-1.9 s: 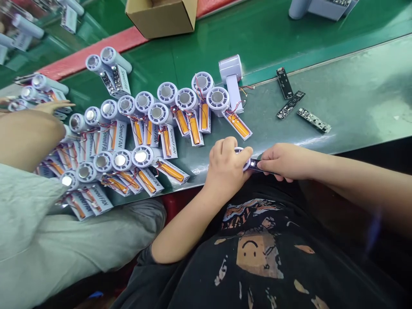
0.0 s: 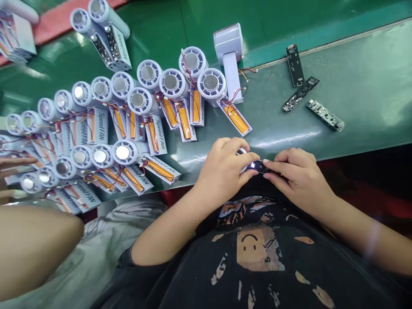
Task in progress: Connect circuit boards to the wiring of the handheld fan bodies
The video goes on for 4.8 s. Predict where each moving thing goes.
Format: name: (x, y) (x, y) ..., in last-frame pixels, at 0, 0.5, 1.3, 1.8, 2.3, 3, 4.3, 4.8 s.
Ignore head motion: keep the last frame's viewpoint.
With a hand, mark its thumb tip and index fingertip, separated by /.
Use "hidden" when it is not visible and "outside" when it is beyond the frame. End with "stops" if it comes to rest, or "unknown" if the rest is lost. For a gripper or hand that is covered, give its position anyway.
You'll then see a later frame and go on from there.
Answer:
lavender handheld fan with circuit board: (251, 164) (346, 97) (397, 55) stops
lavender handheld fan body: (221, 96) (221, 96) (221, 96) (236, 134) (235, 143) (233, 150) (236, 148) (230, 152)
black circuit board: (324, 116) (319, 126) (309, 144) (212, 167) (218, 157) (192, 156) (228, 170) (214, 165)
left hand: (255, 169)/(257, 159) (250, 159)/(256, 127) (242, 170)/(250, 157) (228, 166)/(220, 154) (226, 152)/(231, 154) (210, 149)/(212, 147) (236, 165)/(241, 162) (230, 157)/(233, 161)
right hand: (268, 172)/(262, 164) (334, 138)/(339, 127) (297, 151)/(294, 147) (245, 144)/(248, 142) (251, 153)/(249, 157) (259, 162)/(256, 165) (246, 162)/(242, 166) (235, 162)/(233, 159)

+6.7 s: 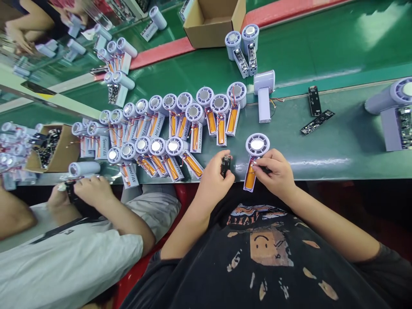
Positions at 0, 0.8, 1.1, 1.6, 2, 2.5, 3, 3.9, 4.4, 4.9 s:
black circuit board: (225, 167) (235, 161) (238, 166) (232, 170) (233, 173) (235, 171) (241, 171) stops
left hand: (229, 171)/(231, 152) (244, 167)/(246, 168) (246, 166)/(248, 168) (238, 174)/(234, 159) (237, 174)/(239, 158) (237, 170)/(243, 162) (239, 171)/(246, 164) (241, 172)/(246, 165) (245, 173)/(247, 165) (246, 174)/(245, 163)
right hand: (255, 165)/(252, 167) (251, 167)/(248, 169) (252, 166)/(248, 165) (249, 167)/(247, 170) (246, 165)/(249, 173) (247, 164)/(250, 173) (247, 165)/(247, 171) (249, 165)/(249, 168) (248, 164)/(249, 168) (259, 153)/(255, 154)

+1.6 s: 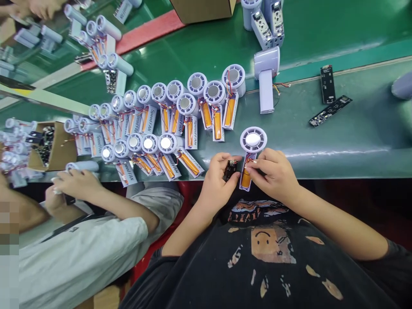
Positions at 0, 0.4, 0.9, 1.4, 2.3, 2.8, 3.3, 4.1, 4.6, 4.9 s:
black circuit board: (230, 170) (231, 173) (234, 171) (239, 170) (240, 171) (242, 169) (240, 170) (238, 172) (238, 167) (241, 167)
left hand: (237, 174)/(232, 158) (236, 174)/(238, 157) (236, 169)/(242, 161) (238, 171)/(245, 163) (240, 171)/(246, 165) (244, 172)/(246, 164) (246, 173)/(245, 162) (242, 173)/(242, 167) (241, 168)/(240, 164) (241, 167)/(241, 160)
right hand: (249, 167)/(246, 169) (245, 165)/(248, 173) (246, 163)/(250, 173) (246, 164)/(247, 170) (248, 164)/(249, 167) (248, 163)/(249, 167) (260, 152)/(254, 153) (249, 167)/(244, 168) (248, 166)/(244, 167) (250, 163)/(249, 167)

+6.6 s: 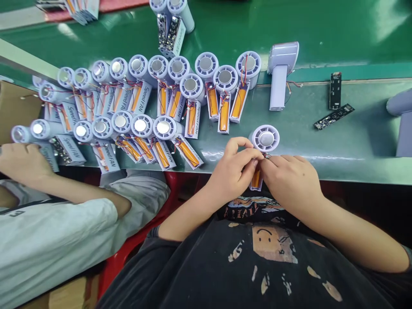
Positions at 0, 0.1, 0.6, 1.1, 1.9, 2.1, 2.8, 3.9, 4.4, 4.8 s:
left hand: (253, 161)/(262, 160) (254, 160)/(265, 159) (256, 168)/(260, 166) (254, 165)/(258, 164) (259, 161)/(263, 158) (260, 162)/(265, 154) (255, 160)/(271, 152) (256, 159)/(257, 160) (258, 155)/(257, 156) (253, 159)/(255, 151)
right hand: (267, 164)/(266, 169) (269, 163)/(267, 169) (263, 170)/(254, 173) (274, 170)/(260, 161) (262, 160)/(264, 168) (270, 158)/(265, 167) (268, 156)/(267, 159) (261, 158)/(261, 160) (261, 155)/(258, 155) (264, 153)/(261, 157)

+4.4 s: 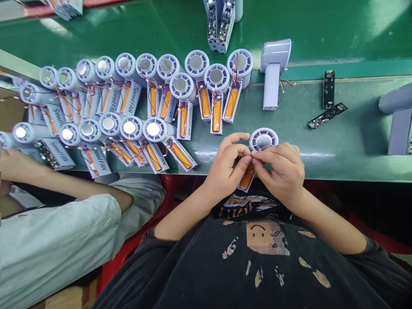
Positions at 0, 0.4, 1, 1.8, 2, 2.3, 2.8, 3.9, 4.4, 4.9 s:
black circuit board: hidden (247, 157) (242, 158) (243, 156) (244, 156) (239, 161) (244, 159) (239, 169) (260, 173) (265, 190)
left hand: (250, 156)/(250, 158) (246, 161)/(248, 153) (244, 162)/(246, 162) (246, 158)/(246, 159) (242, 156)/(243, 147) (246, 165)/(248, 152) (241, 161)/(251, 152) (243, 165)/(254, 158) (254, 225)/(261, 163) (261, 177)/(265, 159)
right hand: (254, 157)/(251, 157) (257, 154)/(254, 158) (250, 160)/(250, 164) (251, 156)/(251, 162) (254, 153)/(257, 162) (256, 153)/(258, 161) (256, 153)/(259, 164) (254, 154)/(260, 158) (250, 183)/(256, 188) (256, 186)/(256, 191)

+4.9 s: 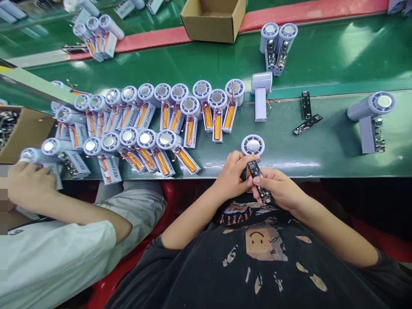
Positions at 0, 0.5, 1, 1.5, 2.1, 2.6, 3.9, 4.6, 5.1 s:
lavender handheld fan body: (252, 155) (247, 156) (248, 150) (249, 149) (253, 158) (253, 161) (259, 163) (353, 127) (363, 121)
black circuit board: (259, 182) (263, 178) (258, 172) (260, 174) (274, 164) (272, 168) (272, 166) (358, 140) (373, 139)
lavender handheld fan body: (261, 93) (261, 93) (261, 93) (261, 93) (261, 93) (261, 93) (261, 93) (261, 93) (261, 107)
black circuit board: (308, 124) (308, 124) (308, 124) (308, 124) (308, 124) (308, 124) (308, 124) (308, 124) (296, 134)
left hand: (257, 175)/(259, 160) (243, 161)/(246, 160) (243, 159)/(245, 159) (244, 151)/(262, 141) (249, 158)/(247, 135) (253, 164)/(257, 154) (256, 166)/(261, 156) (258, 146)/(267, 135) (255, 134)/(256, 131)
right hand: (251, 178)/(252, 185) (258, 174)/(257, 181) (252, 167)/(252, 178) (252, 165)/(253, 178) (263, 162)/(270, 174) (264, 166)/(272, 180) (265, 167)/(261, 163) (343, 144)/(363, 134) (308, 134)/(298, 134)

